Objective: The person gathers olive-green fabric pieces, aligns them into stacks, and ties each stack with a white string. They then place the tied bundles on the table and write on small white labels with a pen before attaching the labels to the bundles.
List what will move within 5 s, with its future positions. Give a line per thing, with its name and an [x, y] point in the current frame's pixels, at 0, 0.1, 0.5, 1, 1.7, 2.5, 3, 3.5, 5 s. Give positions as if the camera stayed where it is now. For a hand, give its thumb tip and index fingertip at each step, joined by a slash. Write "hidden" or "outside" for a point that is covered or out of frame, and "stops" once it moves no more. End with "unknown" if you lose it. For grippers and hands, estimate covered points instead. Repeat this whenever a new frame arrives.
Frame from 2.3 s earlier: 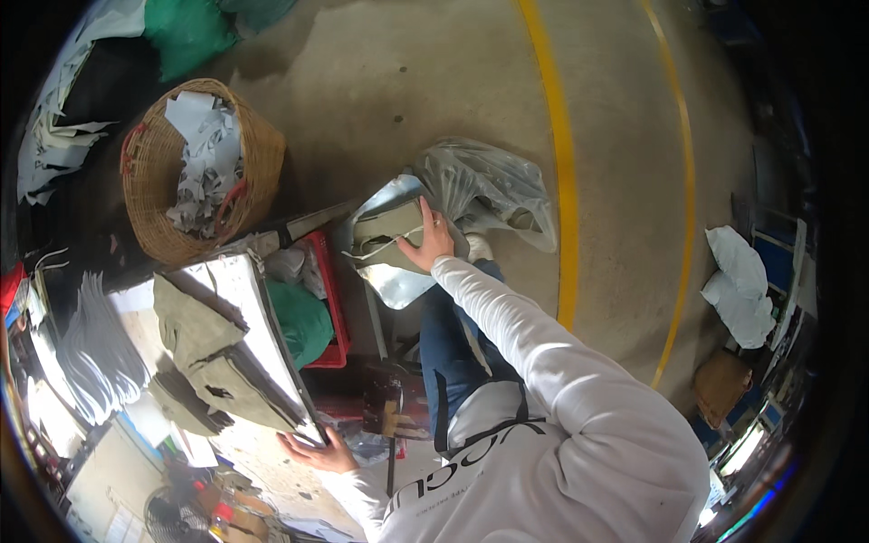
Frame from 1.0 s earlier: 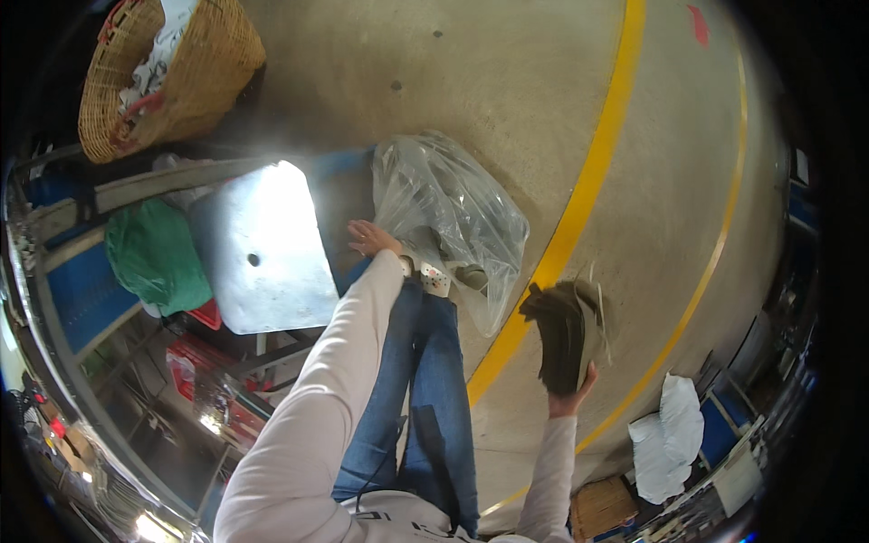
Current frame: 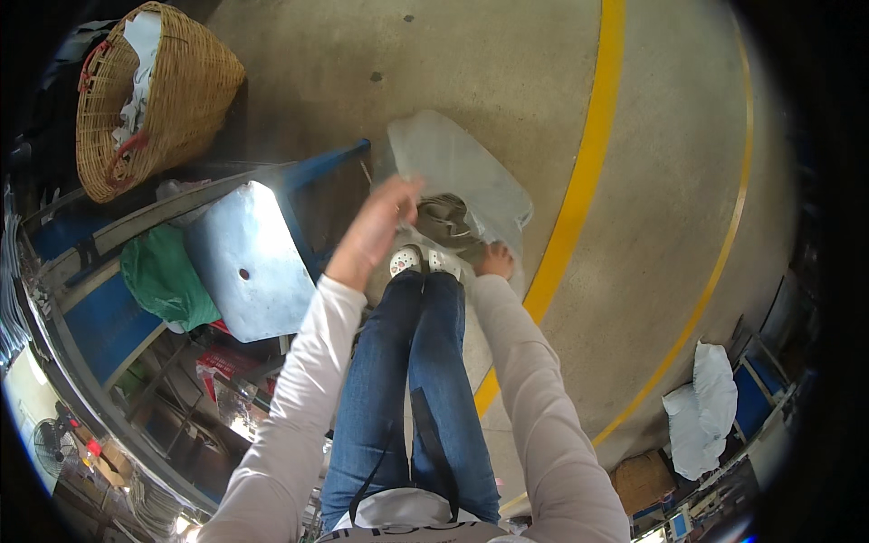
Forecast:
clear plastic bag: [464, 183] [460, 189] [465, 213] [477, 188] [477, 188] [477, 188] [477, 188] hidden hidden
left hand: [413, 183]/[428, 177] [388, 146]/[403, 150] [454, 359]/[449, 329] outside outside [180, 520]/[174, 515] [114, 402]/[117, 394] [103, 409]/[115, 409] [116, 408]/[122, 406]
right hand: [475, 265]/[488, 240] [487, 274]/[500, 251] [531, 326]/[530, 309] [525, 438]/[537, 419] outside [150, 456]/[144, 444] [94, 416]/[90, 417] [85, 401]/[84, 397] [97, 411]/[87, 406]

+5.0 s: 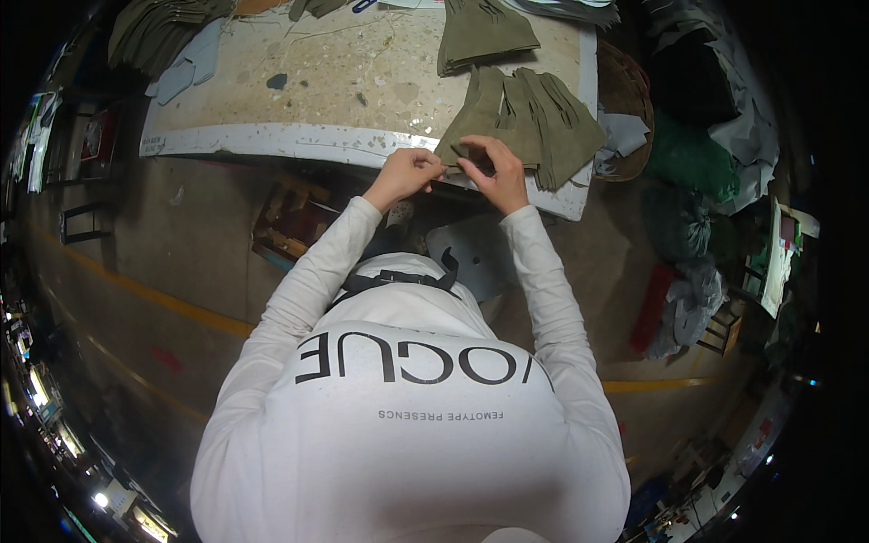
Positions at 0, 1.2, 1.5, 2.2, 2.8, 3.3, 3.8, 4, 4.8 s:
stack of olive fabric pieces: [489, 119] [488, 116] [487, 115] [491, 123] [469, 142] [353, 114] [314, 158] stops
left hand: [443, 168]/[439, 172] [435, 148]/[436, 153] [432, 154]/[428, 156] [462, 126]/[441, 122] [462, 154]/[468, 156] [314, 113]/[357, 101] [280, 142]/[326, 119] [287, 140]/[329, 117] [292, 145]/[330, 122]
right hand: [461, 164]/[466, 144] [460, 157]/[459, 147] [457, 168]/[455, 154] [523, 143]/[520, 143] [494, 160]/[530, 157] [348, 150]/[340, 106] [330, 149]/[326, 128] [323, 165]/[323, 143] [336, 165]/[315, 117]

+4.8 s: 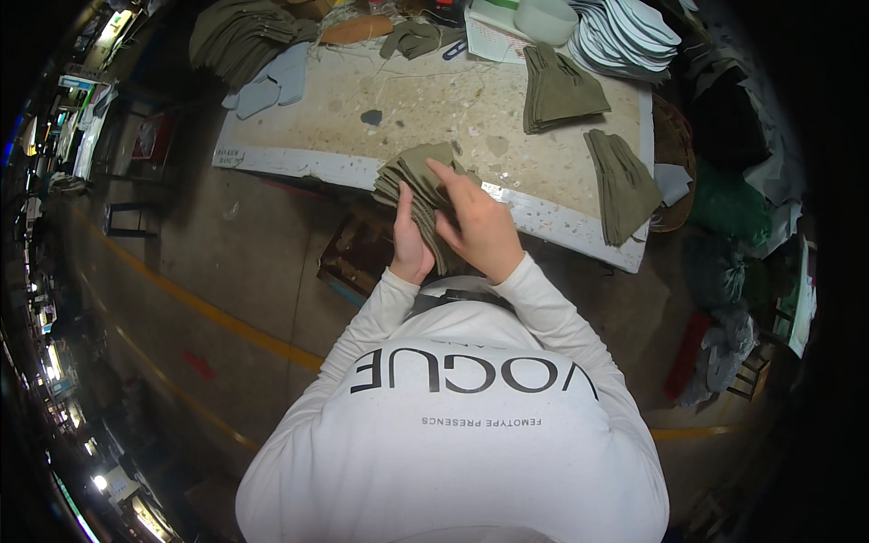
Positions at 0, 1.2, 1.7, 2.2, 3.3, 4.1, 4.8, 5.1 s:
stack of olive fabric pieces: [425, 194] [419, 191] [419, 191] [419, 188] [421, 173] [421, 181] [425, 174] [423, 160]
left hand: [399, 184]/[433, 167] [384, 175]/[434, 151] [382, 178]/[428, 152] [386, 179]/[428, 152] [383, 175]/[426, 142] [396, 174]/[435, 152] [386, 162]/[434, 141] [396, 160]/[440, 143]
right hand: [446, 210]/[436, 163] [437, 215]/[440, 178] [440, 219]/[440, 189] [442, 218]/[437, 184] [435, 216]/[433, 180] [458, 208]/[424, 182] [469, 202]/[467, 177] [446, 200]/[439, 187]

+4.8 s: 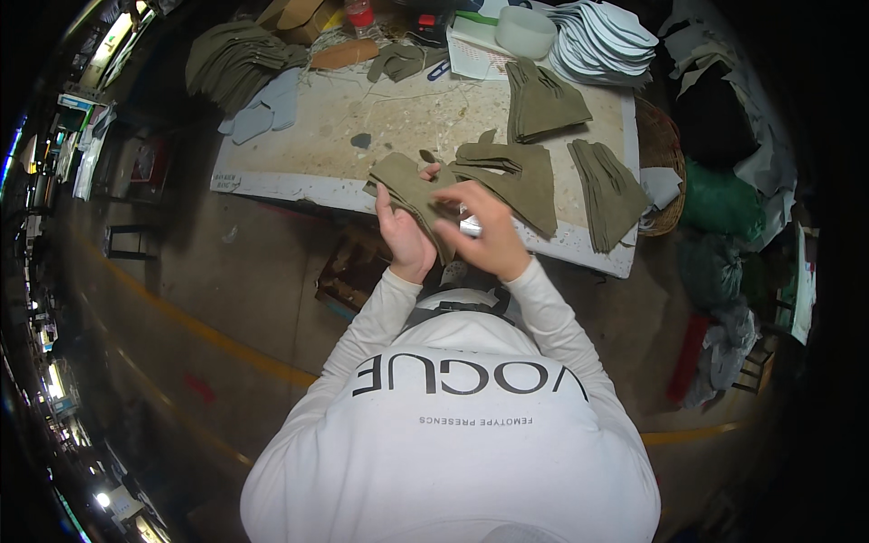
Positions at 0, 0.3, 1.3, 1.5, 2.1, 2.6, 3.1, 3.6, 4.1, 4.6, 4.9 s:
stack of olive fabric pieces: [411, 194] [407, 181] [493, 174] [485, 169] [417, 185] [347, 175] [364, 171] [367, 168] [404, 133] [442, 198] [403, 228]
yellow rubber band: hidden hidden hidden hidden hidden hidden hidden [384, 42] [433, 192] [436, 181] [438, 173]
left hand: [373, 184]/[419, 162] [383, 182]/[425, 163] [534, 209]/[532, 180] [526, 204]/[506, 167] [415, 184]/[409, 176] [332, 186]/[324, 175] [347, 179]/[326, 176] [347, 176]/[328, 174] [376, 119]/[373, 104] [396, 193]/[419, 176] [394, 236]/[393, 208]
right hand: [454, 219]/[451, 195] [432, 219]/[424, 206] [540, 167]/[538, 186] [535, 163]/[522, 171] [423, 165]/[425, 147] [420, 63]/[418, 60] [398, 43]/[399, 42] [388, 40]/[389, 34] [434, 181]/[432, 184] [495, 190]/[457, 171] [453, 195]/[422, 105]

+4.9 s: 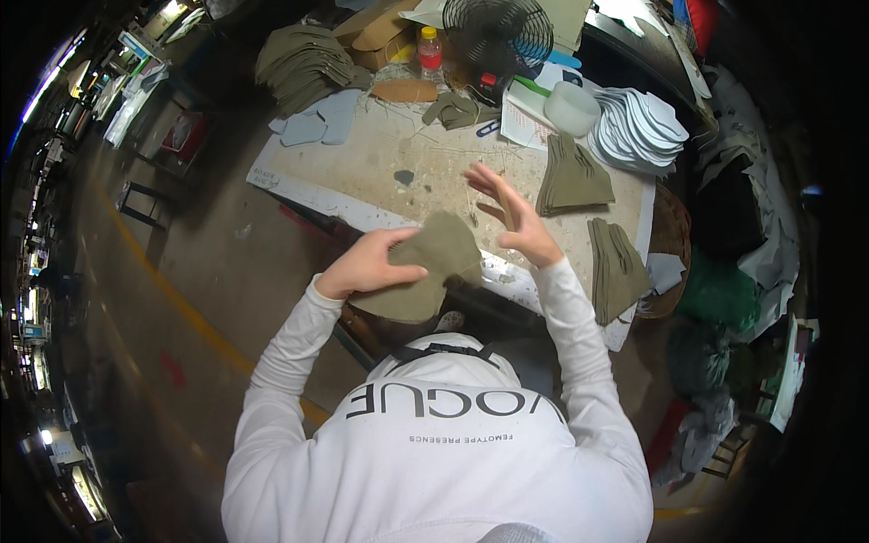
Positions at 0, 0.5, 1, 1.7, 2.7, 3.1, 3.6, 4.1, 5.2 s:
stack of olive fabric pieces: [424, 267] [396, 197] [438, 244] [369, 176] [343, 142] [332, 129] stops
yellow rubber band: [470, 224] [480, 209] [445, 241] [366, 155] hidden hidden hidden hidden hidden
notebook with label sheet: [431, 5] [431, 5] [431, 5] [431, 5] [453, 4] [463, 8] outside [432, 125] [468, 197]
left hand: [424, 272]/[426, 246] [359, 190]/[391, 190] [392, 212]/[420, 217] [346, 166]/[340, 149] [431, 11]/[438, 2] [435, 36]/[442, 30] outside [356, 143]/[371, 136] [459, 20]/[466, 25]
right hand: [491, 247]/[477, 160] [597, 222]/[548, 184] [510, 259]/[457, 200] [487, 184]/[478, 173] [488, 202]/[491, 182] [487, 201]/[489, 180] unknown

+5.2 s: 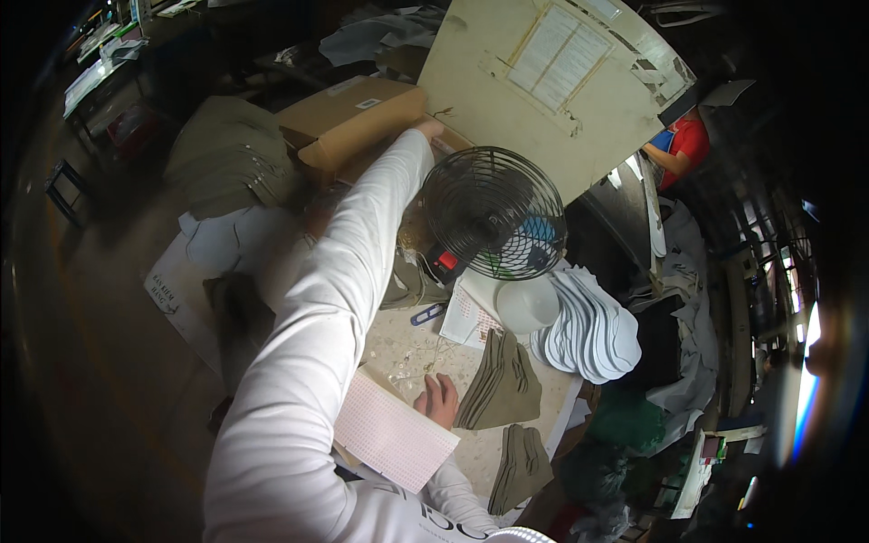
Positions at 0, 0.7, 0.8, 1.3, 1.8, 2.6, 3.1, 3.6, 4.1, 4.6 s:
smartphone: hidden hidden hidden hidden [442, 130] [406, 119] [466, 139] hidden hidden hidden
left hand: [438, 132]/[444, 140] [435, 157]/[433, 145] [439, 163]/[438, 154] [442, 159]/[446, 153] [447, 135]/[450, 121] [400, 74]/[430, 104] [474, 148]/[456, 138] [424, 139]/[422, 141] [427, 157]/[419, 148] [423, 164]/[416, 155]

